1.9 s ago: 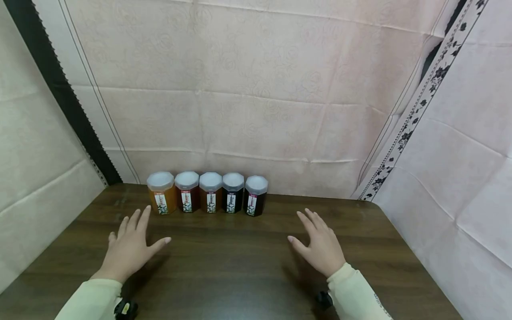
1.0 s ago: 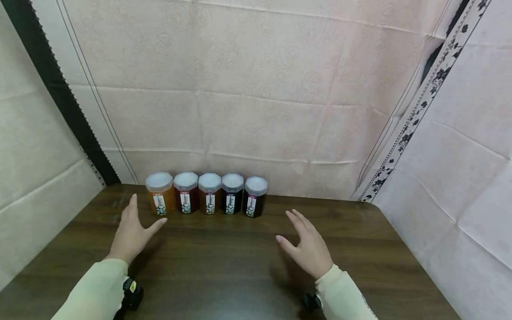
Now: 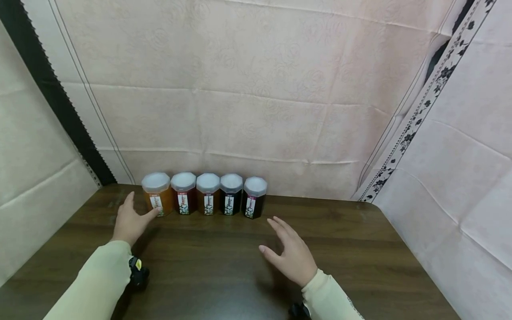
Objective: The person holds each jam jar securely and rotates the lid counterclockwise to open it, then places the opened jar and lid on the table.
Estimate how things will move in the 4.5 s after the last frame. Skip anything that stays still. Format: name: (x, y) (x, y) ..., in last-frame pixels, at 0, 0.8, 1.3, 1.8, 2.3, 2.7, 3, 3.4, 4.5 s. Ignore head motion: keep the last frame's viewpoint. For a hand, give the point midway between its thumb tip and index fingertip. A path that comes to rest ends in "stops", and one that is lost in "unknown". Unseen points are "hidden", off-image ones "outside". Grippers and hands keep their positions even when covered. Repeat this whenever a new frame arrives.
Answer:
orange jam jar: (158, 196) (158, 196) (158, 196) (158, 196) (156, 198) (148, 198) (144, 198) (151, 197) (175, 200)
translucent plastic jar lid: (156, 181) (156, 181) (156, 181) (156, 182) (153, 183) (145, 184) (142, 183) (149, 181) (179, 192)
left hand: (143, 199) (152, 193) (154, 192) (156, 193) (153, 193) (145, 193) (143, 192) (150, 190) (174, 199)
right hand: (262, 233) (254, 236) (248, 239) (245, 241) (249, 241) (249, 242) (250, 242) (252, 242) (236, 219)

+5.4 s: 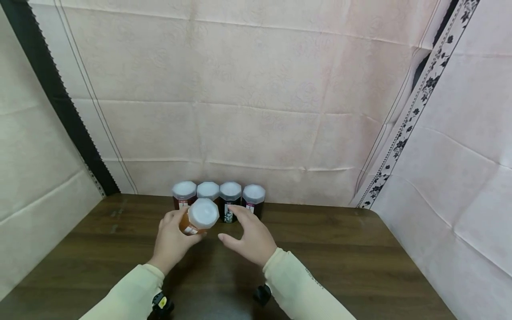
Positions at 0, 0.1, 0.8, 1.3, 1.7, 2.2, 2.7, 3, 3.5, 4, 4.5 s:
orange jam jar: (197, 219) (201, 220) (215, 224) (221, 229) (226, 232) (230, 235) (230, 236) (231, 236) (231, 237) (231, 240) (231, 243)
translucent plastic jar lid: (203, 213) (207, 215) (223, 220) (230, 226) (234, 228) (239, 231) (240, 232) (241, 232) (242, 234) (242, 236) (242, 239)
left hand: (194, 220) (198, 221) (212, 225) (217, 230) (222, 233) (225, 236) (227, 238) (228, 238) (229, 239) (228, 242) (229, 245)
right hand: (222, 220) (223, 220) (229, 221) (234, 225) (236, 226) (234, 229) (230, 231) (230, 231) (231, 233) (232, 236) (231, 239)

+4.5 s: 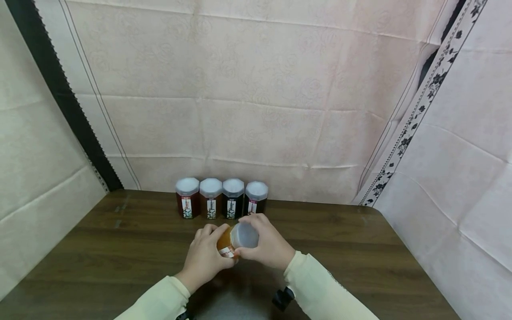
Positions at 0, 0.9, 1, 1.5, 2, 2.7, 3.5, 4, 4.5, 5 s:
orange jam jar: (234, 240) (232, 246) (231, 247) (231, 248) (230, 250) (218, 242) (217, 235) (214, 234) (208, 232) (204, 229)
translucent plastic jar lid: (245, 236) (244, 242) (243, 243) (243, 245) (242, 246) (271, 216) (272, 214) (276, 214) (281, 216) (283, 217)
left hand: (232, 242) (232, 248) (232, 249) (231, 250) (230, 251) (216, 244) (215, 235) (214, 232) (207, 228) (203, 225)
right hand: (234, 236) (233, 242) (232, 243) (233, 245) (232, 248) (262, 218) (267, 212) (271, 212) (277, 214) (280, 214)

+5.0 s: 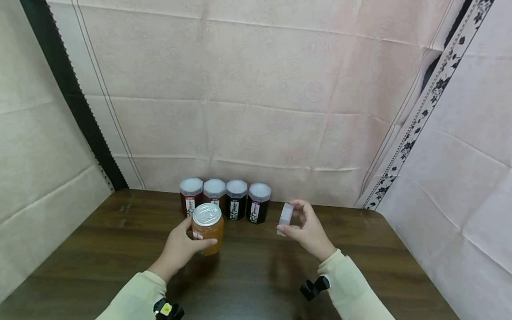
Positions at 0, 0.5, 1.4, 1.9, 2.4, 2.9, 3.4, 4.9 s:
orange jam jar: (208, 228) (211, 226) (223, 223) (233, 222) (244, 221) (250, 221) (255, 220) (276, 220)
translucent plastic jar lid: (286, 218) (286, 219) (289, 220) (291, 221) (294, 221) (298, 223) (301, 223) (310, 222)
left hand: (207, 225) (211, 223) (222, 219) (234, 220) (244, 218) (250, 218) (255, 217) (277, 216)
right hand: (282, 215) (283, 216) (286, 216) (289, 216) (292, 217) (296, 218) (299, 219) (310, 216)

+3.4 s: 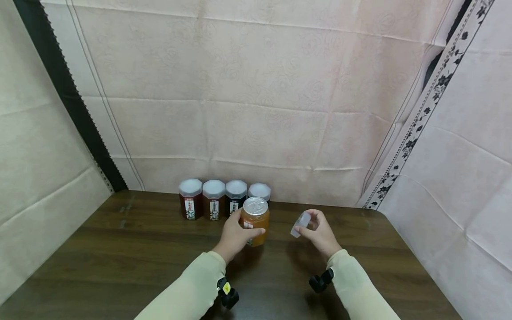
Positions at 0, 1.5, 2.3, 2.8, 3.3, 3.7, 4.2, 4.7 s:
orange jam jar: (254, 221) (276, 220) (281, 218) stops
translucent plastic jar lid: (301, 224) (310, 222) (312, 222) (313, 223) (312, 224) (311, 224) stops
left hand: (254, 218) (277, 217) (281, 215) stops
right hand: (299, 220) (310, 216) (313, 216) (314, 219) (313, 219) (312, 219) (310, 221) (309, 223)

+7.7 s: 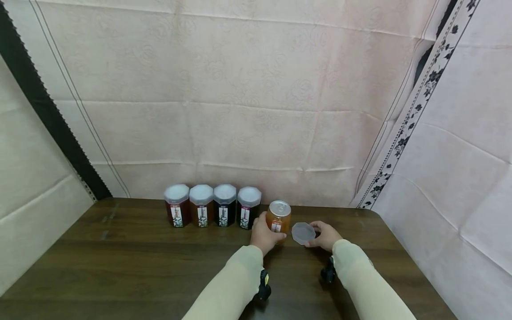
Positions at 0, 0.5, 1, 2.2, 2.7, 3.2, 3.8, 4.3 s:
left hand: (275, 223) (271, 225) (266, 227) (237, 227) (215, 223) (200, 222) (181, 220) (171, 219)
right hand: (306, 236) (306, 236) (309, 234) (310, 232) (306, 231) (299, 233) (288, 234) (279, 238)

